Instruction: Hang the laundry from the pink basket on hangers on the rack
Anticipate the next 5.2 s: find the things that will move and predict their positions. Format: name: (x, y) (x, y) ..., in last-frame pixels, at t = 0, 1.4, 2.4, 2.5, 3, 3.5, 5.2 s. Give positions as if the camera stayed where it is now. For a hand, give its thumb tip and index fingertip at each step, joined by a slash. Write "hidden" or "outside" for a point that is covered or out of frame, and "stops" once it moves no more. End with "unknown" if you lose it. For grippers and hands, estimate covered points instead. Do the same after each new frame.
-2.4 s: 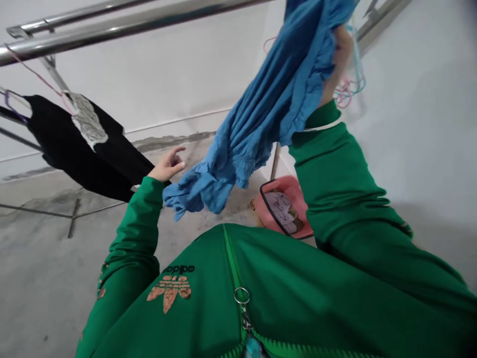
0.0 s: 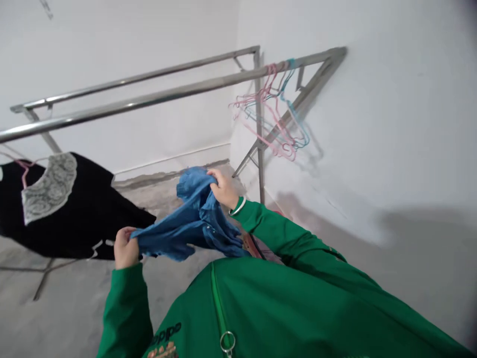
blue ruffled blouse: (194, 219) (154, 246) (181, 239) (176, 240) (165, 254) (166, 248) (196, 218)
pink wire hanger: (262, 121) (222, 203) (196, 202) (183, 196) (173, 212) (153, 219) (164, 192)
right hand: (212, 186)/(204, 175) (227, 204)/(226, 199) (188, 196)/(186, 190) (191, 206)/(193, 198) (198, 215)/(195, 214) (210, 198)/(205, 196) (206, 171)/(202, 170)

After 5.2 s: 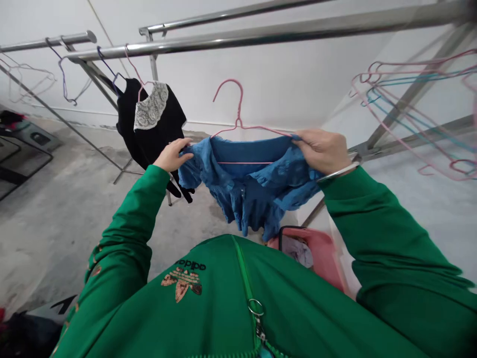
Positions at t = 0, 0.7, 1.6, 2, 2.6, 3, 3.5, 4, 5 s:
blue ruffled blouse: (250, 184) (244, 178) (238, 187) (237, 186) (248, 198) (255, 190) (217, 163) (193, 153) (176, 157)
pink wire hanger: (242, 142) (259, 135) (243, 149) (243, 143) (235, 161) (233, 133) (181, 92) (170, 101) hidden
left hand: (190, 154)/(192, 142) (201, 148)/(196, 160) (213, 145)/(212, 149) (224, 135)/(222, 137) (206, 150)/(205, 150) (176, 160)/(178, 152) (175, 205)/(178, 207) (171, 213)/(173, 216) (250, 249)/(246, 252)
right hand: (293, 140)/(284, 139) (310, 145)/(301, 142) (302, 152)/(292, 149) (302, 149)/(292, 146) (317, 174)/(304, 173) (302, 143)/(294, 147) (211, 108)/(211, 114) (179, 131)/(178, 130) (302, 245)/(307, 246)

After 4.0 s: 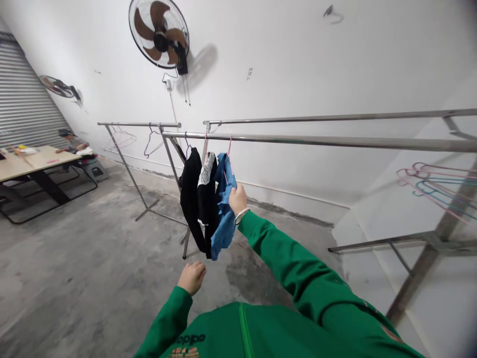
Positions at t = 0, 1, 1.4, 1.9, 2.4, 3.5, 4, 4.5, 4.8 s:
blue ruffled blouse: (224, 204) (250, 187) stops
pink wire hanger: (227, 164) hidden hidden hidden (230, 152) stops
light grey garment: outside outside outside outside (391, 289) (313, 213) (375, 224) (318, 220) (319, 231)
left hand: (204, 268)/(204, 274) outside outside (336, 349)/(332, 351) unknown
right hand: (232, 187)/(230, 186) outside outside outside (409, 332)/(386, 323) (339, 161)/(348, 135) (411, 185)/(433, 138) (406, 188)/(416, 165) (367, 205)/(376, 181)

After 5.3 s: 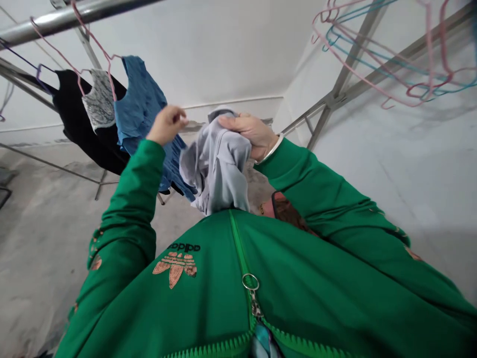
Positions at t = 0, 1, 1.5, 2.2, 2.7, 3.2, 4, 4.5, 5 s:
light grey garment: (218, 167) (256, 166) (251, 170) (238, 188) (224, 178) (207, 160) (227, 166) (206, 167) (231, 166)
pink wire hanger: hidden hidden hidden outside outside (295, 158) (248, 166) (283, 167) (249, 165)
left hand: (194, 125)/(187, 128) (199, 179)/(202, 170) (189, 179)/(189, 175) (212, 157)/(210, 158) (209, 136)/(200, 141) (190, 106)/(179, 112) (227, 130)/(225, 133) (193, 117)/(196, 126) (231, 142)/(229, 147)
right hand: (213, 121)/(217, 131) (310, 111)/(309, 115) (308, 129)/(309, 129) (385, 49)/(405, 24) (419, 16)/(404, 26) (301, 153)/(293, 154) (244, 160)/(242, 164) (287, 161)/(284, 165) (240, 155)/(240, 161)

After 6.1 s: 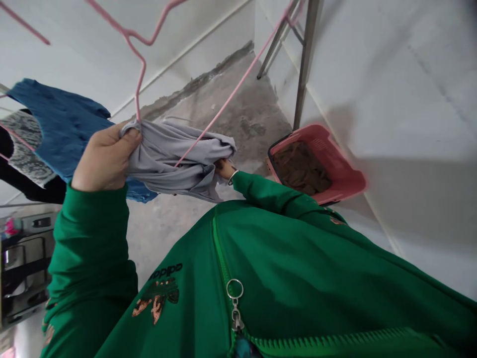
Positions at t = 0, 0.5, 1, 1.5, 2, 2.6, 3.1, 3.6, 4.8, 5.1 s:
light grey garment: (179, 159) (174, 177) (162, 186) (180, 189) (194, 172) (179, 165) (173, 168) (178, 169) (198, 169) (193, 165)
pink wire hanger: (179, 70) (138, 104) (131, 103) (147, 149) (164, 162) (151, 149) (160, 151) (159, 140) (186, 136) (187, 133)
left hand: (144, 129)/(144, 136) (108, 167)/(102, 168) (98, 174)/(100, 176) (96, 194)/(102, 196) (121, 189)/(121, 192) (104, 183)/(107, 176) (94, 172)/(101, 170) (105, 175)/(115, 179) (131, 167)/(127, 155) (116, 163)/(120, 160)

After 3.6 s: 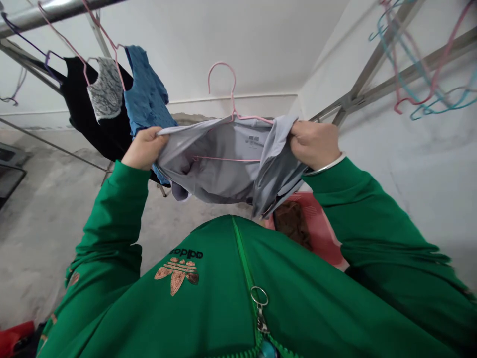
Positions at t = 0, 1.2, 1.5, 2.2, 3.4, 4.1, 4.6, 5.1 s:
light grey garment: (227, 164) (250, 171) (246, 167) (247, 153) (244, 153) (247, 154) (244, 162) (199, 142)
pink wire hanger: (233, 134) (264, 142) (262, 141) (246, 129) (238, 116) (258, 119) (233, 115) (165, 57)
left hand: (171, 136)/(171, 144) (205, 141)/(203, 131) (187, 132)/(189, 132) (210, 124)/(210, 128) (200, 114)/(198, 122) (195, 120)/(199, 123) (186, 138)/(190, 132) (185, 184)/(188, 182)
right hand: (293, 136)/(285, 135) (316, 151)/(301, 150) (315, 152)/(301, 149) (336, 132)/(312, 116) (299, 123)/(293, 127) (314, 133)/(319, 141) (280, 129)/(282, 139) (183, 79)/(196, 92)

